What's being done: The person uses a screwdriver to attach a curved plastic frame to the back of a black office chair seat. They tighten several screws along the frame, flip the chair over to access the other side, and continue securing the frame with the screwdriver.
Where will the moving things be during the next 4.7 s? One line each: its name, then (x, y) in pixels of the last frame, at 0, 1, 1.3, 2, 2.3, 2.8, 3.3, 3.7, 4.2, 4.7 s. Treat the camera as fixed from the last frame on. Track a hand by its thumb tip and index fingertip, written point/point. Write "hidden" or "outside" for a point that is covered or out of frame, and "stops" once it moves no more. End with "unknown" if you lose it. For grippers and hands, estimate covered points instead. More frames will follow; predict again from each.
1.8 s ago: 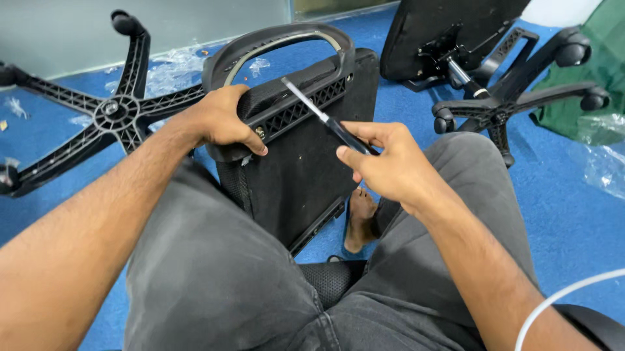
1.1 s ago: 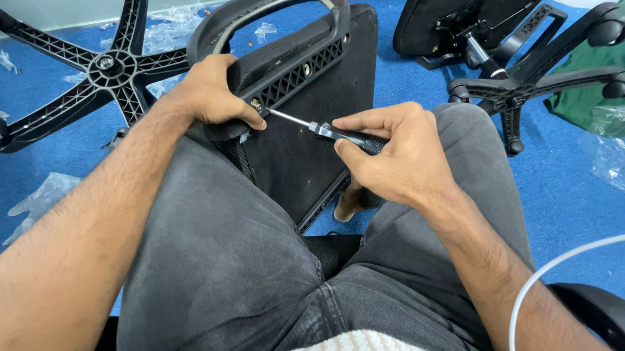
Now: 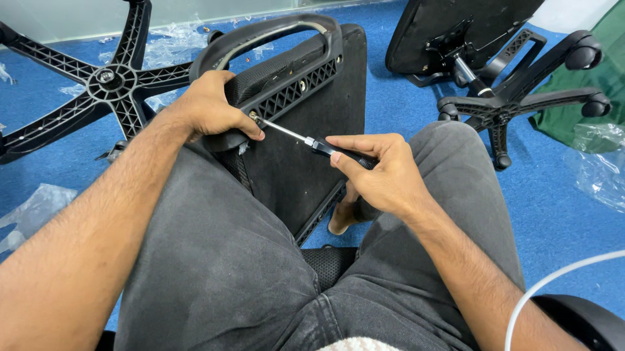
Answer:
black-handled screwdriver: (318, 145) (314, 143) (310, 147) (321, 140) (320, 137) (344, 135) (375, 155) (367, 137) (353, 156) (378, 156)
black office chair seat: (298, 148) (293, 150) (294, 151) (295, 147) (294, 147) (299, 136) (313, 145) (310, 143) (304, 142) (315, 145)
curved plastic armrest frame: (269, 78) (263, 77) (261, 77) (266, 74) (266, 75) (272, 77) (274, 83) (266, 82) (257, 82) (271, 94)
left hand: (256, 137)/(240, 95) (257, 137)/(231, 92) (257, 137)/(233, 95) (257, 121)/(235, 75) (212, 53)/(194, 71) (237, 86)/(239, 89) (249, 91)/(239, 93) (241, 94)/(224, 96) (230, 92)/(210, 97) (248, 103)/(230, 108)
right hand: (335, 161)/(329, 144) (332, 152)/(336, 147) (324, 150)/(328, 154) (338, 156)/(332, 141) (337, 153)/(330, 141) (362, 149)/(357, 136) (394, 159)/(392, 162) (381, 151)/(380, 130) (362, 149)/(360, 173) (393, 165)/(393, 162)

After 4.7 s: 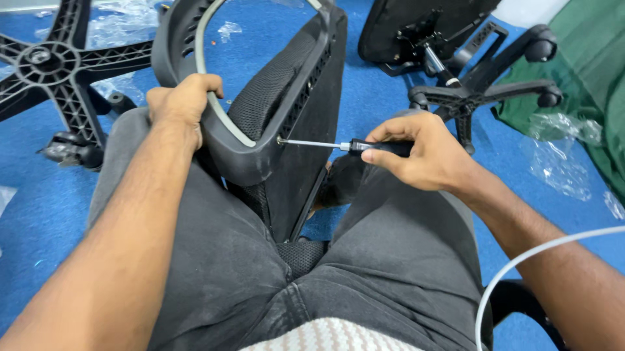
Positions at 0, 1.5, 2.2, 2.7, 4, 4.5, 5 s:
black-handled screwdriver: (355, 147) (338, 150) (331, 152) (331, 147) (333, 145) (376, 150) (380, 143)
black office chair seat: (291, 135) (282, 131) (280, 129) (279, 124) (280, 123) (290, 125) (291, 128)
curved plastic armrest frame: (244, 80) (232, 74) (225, 75) (222, 75) (225, 77) (245, 88) (243, 91)
left hand: (219, 89)/(200, 93) (204, 95)/(175, 102) (199, 92)/(173, 98) (200, 90)/(169, 97) (201, 92)/(165, 103) (231, 93)/(181, 103) (235, 93)/(180, 107)
right hand: (370, 156)/(371, 154) (349, 139)/(348, 161) (347, 143)/(344, 162) (345, 155)/(346, 146) (347, 146)/(349, 151) (388, 141)/(389, 162) (394, 161)/(393, 155)

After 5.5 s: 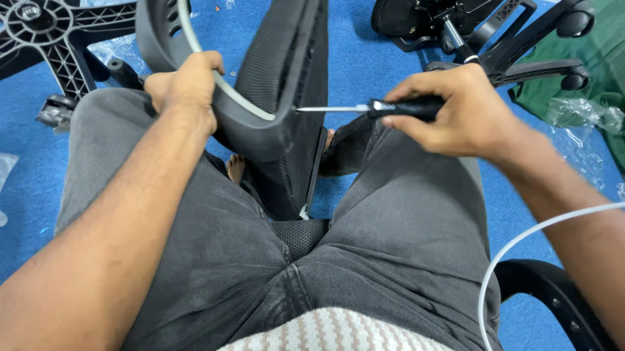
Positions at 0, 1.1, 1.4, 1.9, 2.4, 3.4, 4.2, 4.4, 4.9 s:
black-handled screwdriver: (374, 108) (355, 118) (351, 100) (345, 97) (335, 96) (368, 99) (347, 98) (344, 115) (344, 115)
black office chair seat: (288, 105) (282, 99) (279, 97) (277, 100) (272, 94) (279, 97) (277, 98) stops
curved plastic armrest frame: (234, 57) (210, 40) (205, 37) (203, 46) (193, 44) (217, 58) (204, 47) stops
left hand: (219, 67)/(185, 79) (198, 62)/(171, 76) (192, 55)/(157, 70) (188, 45)/(151, 56) (176, 41)/(138, 55) (207, 41)/(138, 55) (190, 51)/(157, 64) (191, 51)/(150, 63) (189, 54)/(146, 68)
right hand: (390, 125)/(388, 109) (376, 113)/(375, 127) (382, 117)/(373, 91) (374, 113)/(364, 86) (361, 103)/(356, 102) (379, 112)/(375, 94) (367, 110)/(358, 91) (363, 116)/(362, 130) (361, 111)/(361, 118)

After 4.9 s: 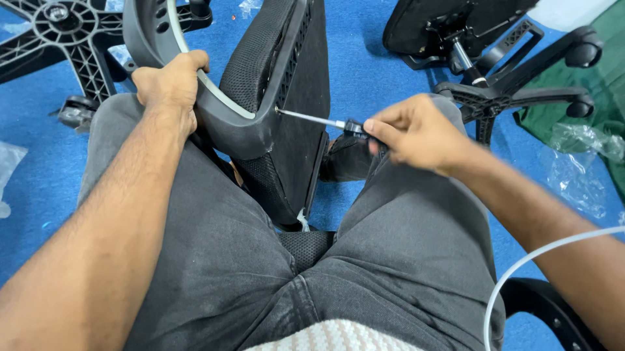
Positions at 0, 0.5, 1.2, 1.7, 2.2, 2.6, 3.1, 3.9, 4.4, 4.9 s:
black-handled screwdriver: (352, 128) (350, 115) (347, 122) (350, 111) (347, 117) (377, 129) (376, 126) (366, 111) (355, 117) (354, 118)
curved plastic armrest frame: (219, 57) (213, 59) (211, 60) (213, 57) (215, 55) (236, 65) (234, 68) (219, 66) (212, 58) (210, 57)
left hand: (205, 63)/(163, 74) (202, 66)/(163, 78) (199, 66)/(157, 76) (199, 63)/(162, 74) (200, 64)/(170, 75) (228, 60)/(162, 71) (228, 55)/(149, 63) (209, 61)/(166, 71) (201, 60)/(167, 66) (199, 58)/(181, 64)
right hand: (369, 125)/(368, 131) (372, 122)/(369, 120) (372, 116)/(371, 121) (371, 122)/(369, 114) (362, 133)/(360, 123) (389, 139)/(384, 128) (393, 137)/(389, 129) (385, 126)/(383, 103) (384, 134)/(373, 115) (384, 123)/(378, 126)

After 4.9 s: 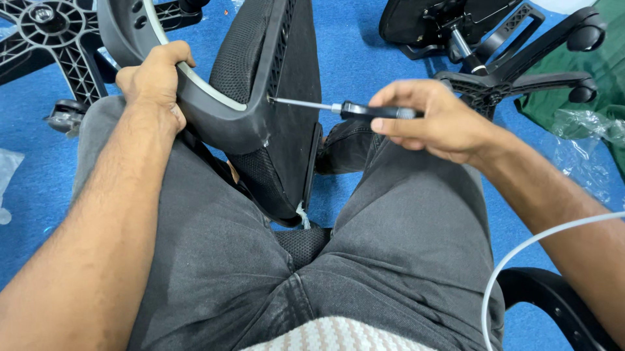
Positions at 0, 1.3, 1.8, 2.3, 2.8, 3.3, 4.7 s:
black-handled screwdriver: (349, 110) (392, 127) (334, 82) (330, 90) (308, 95) (327, 94) (337, 105)
black office chair seat: (273, 103) (282, 108) (286, 103) (291, 103) (282, 104) (285, 100) (310, 99)
curved plastic armrest frame: (199, 54) (226, 67) (229, 55) (241, 55) (222, 70) (227, 63) (238, 68)
left hand: (188, 55)/(170, 62) (214, 50)/(146, 54) (222, 48)/(159, 59) (230, 61)/(175, 75) (274, 38)/(222, 23) (306, 84)/(273, 57) (292, 79)/(259, 68)
right hand: (379, 114)/(374, 118) (389, 148)/(415, 144) (300, 95)/(311, 114) (302, 103)/(308, 120) (265, 113)/(278, 130) (289, 104)/(294, 127) (323, 129)/(325, 130)

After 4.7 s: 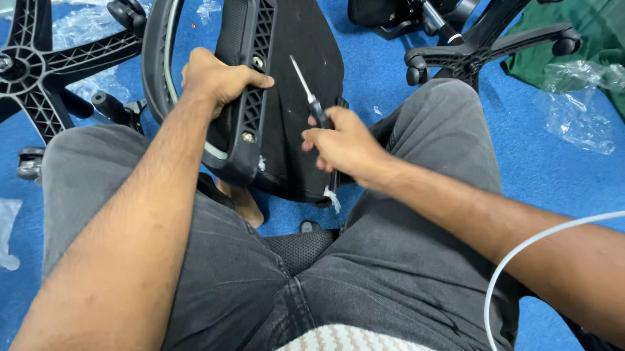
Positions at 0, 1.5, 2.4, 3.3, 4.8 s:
black-handled screwdriver: (314, 105) (284, 147) (284, 138) (277, 144) (247, 151)
black office chair seat: (288, 102) (275, 99) hidden (274, 103) (275, 103)
curved plastic armrest frame: (210, 83) (196, 82) hidden (194, 87) (189, 93)
left hand: (266, 86)/(232, 79) (246, 85)/(184, 48) unknown
right hand: (303, 132)/(307, 132) (301, 155)/(293, 140) (302, 148)/(294, 131) (297, 156)/(286, 131) (265, 161)/(277, 154)

